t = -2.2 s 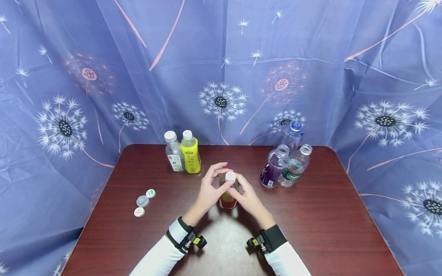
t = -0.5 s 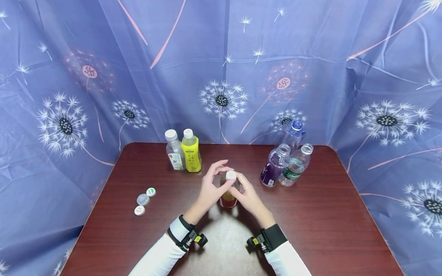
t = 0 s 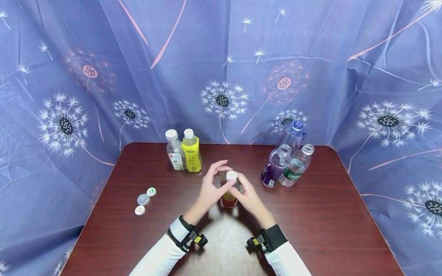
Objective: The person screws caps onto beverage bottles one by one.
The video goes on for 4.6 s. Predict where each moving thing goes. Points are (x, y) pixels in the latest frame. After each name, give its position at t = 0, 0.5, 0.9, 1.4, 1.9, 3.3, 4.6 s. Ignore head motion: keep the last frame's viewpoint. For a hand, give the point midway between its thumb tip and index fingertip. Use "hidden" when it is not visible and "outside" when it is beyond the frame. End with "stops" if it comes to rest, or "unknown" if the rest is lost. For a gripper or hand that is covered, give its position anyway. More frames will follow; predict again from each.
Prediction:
amber tea bottle with red and yellow label: (229, 192) (229, 192) (230, 192) (229, 193) (229, 192) (192, 176) (177, 168)
white tea bottle cap: (231, 176) (231, 175) (232, 175) (231, 176) (231, 175) (189, 160) (173, 152)
left hand: (232, 172) (234, 172) (234, 174) (234, 174) (233, 176) (193, 192) (192, 190)
right hand: (232, 181) (232, 181) (231, 181) (231, 181) (231, 181) (197, 174) (196, 171)

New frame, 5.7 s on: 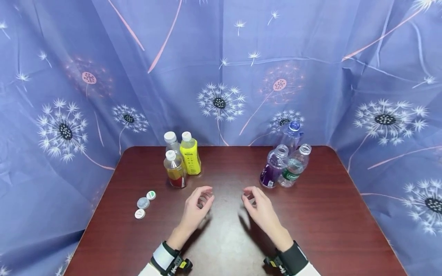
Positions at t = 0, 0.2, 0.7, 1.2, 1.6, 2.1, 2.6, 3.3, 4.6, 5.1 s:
clear water bottle with green label: (294, 167) (294, 167) (294, 167) (294, 167) (297, 174) (293, 191) (270, 194) (239, 189) (232, 189) (231, 189)
left hand: (216, 194) (219, 197) (218, 197) (216, 198) (216, 199) (217, 199) (216, 198) (215, 201) (214, 202) (201, 198)
right hand: (245, 194) (254, 193) (315, 160) (301, 160) (303, 169) (300, 187) (276, 188) (242, 185) (235, 177) (230, 178)

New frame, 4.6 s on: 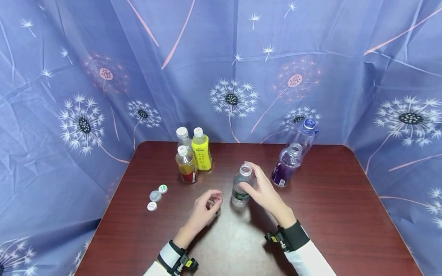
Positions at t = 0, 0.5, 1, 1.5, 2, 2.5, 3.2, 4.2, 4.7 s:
white cap with green logo: (163, 189) (163, 189) (163, 187) (163, 186) (166, 187) (179, 187) (223, 177) (247, 168) (247, 167)
left hand: (224, 198) (211, 194) (176, 182) (172, 184) (170, 188) (182, 188) (226, 177) (249, 170) (251, 168)

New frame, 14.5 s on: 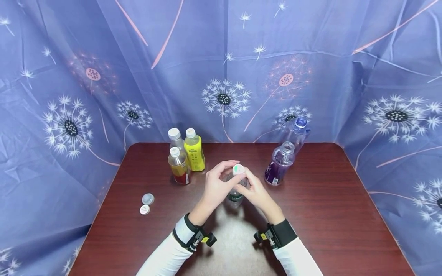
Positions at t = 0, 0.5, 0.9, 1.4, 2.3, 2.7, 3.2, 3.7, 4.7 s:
clear water bottle with green label: (236, 188) (237, 189) (235, 189) (219, 172) (199, 165) stops
white cap with green logo: (238, 169) (239, 170) (237, 171) (218, 156) (195, 147) stops
left hand: (243, 170) (244, 171) (240, 173) (214, 181) (203, 188) (203, 187) (210, 188) (220, 191) (218, 194)
right hand: (236, 177) (237, 178) (238, 189) (222, 176) (203, 168) (205, 168) (232, 180) (264, 193) (284, 157)

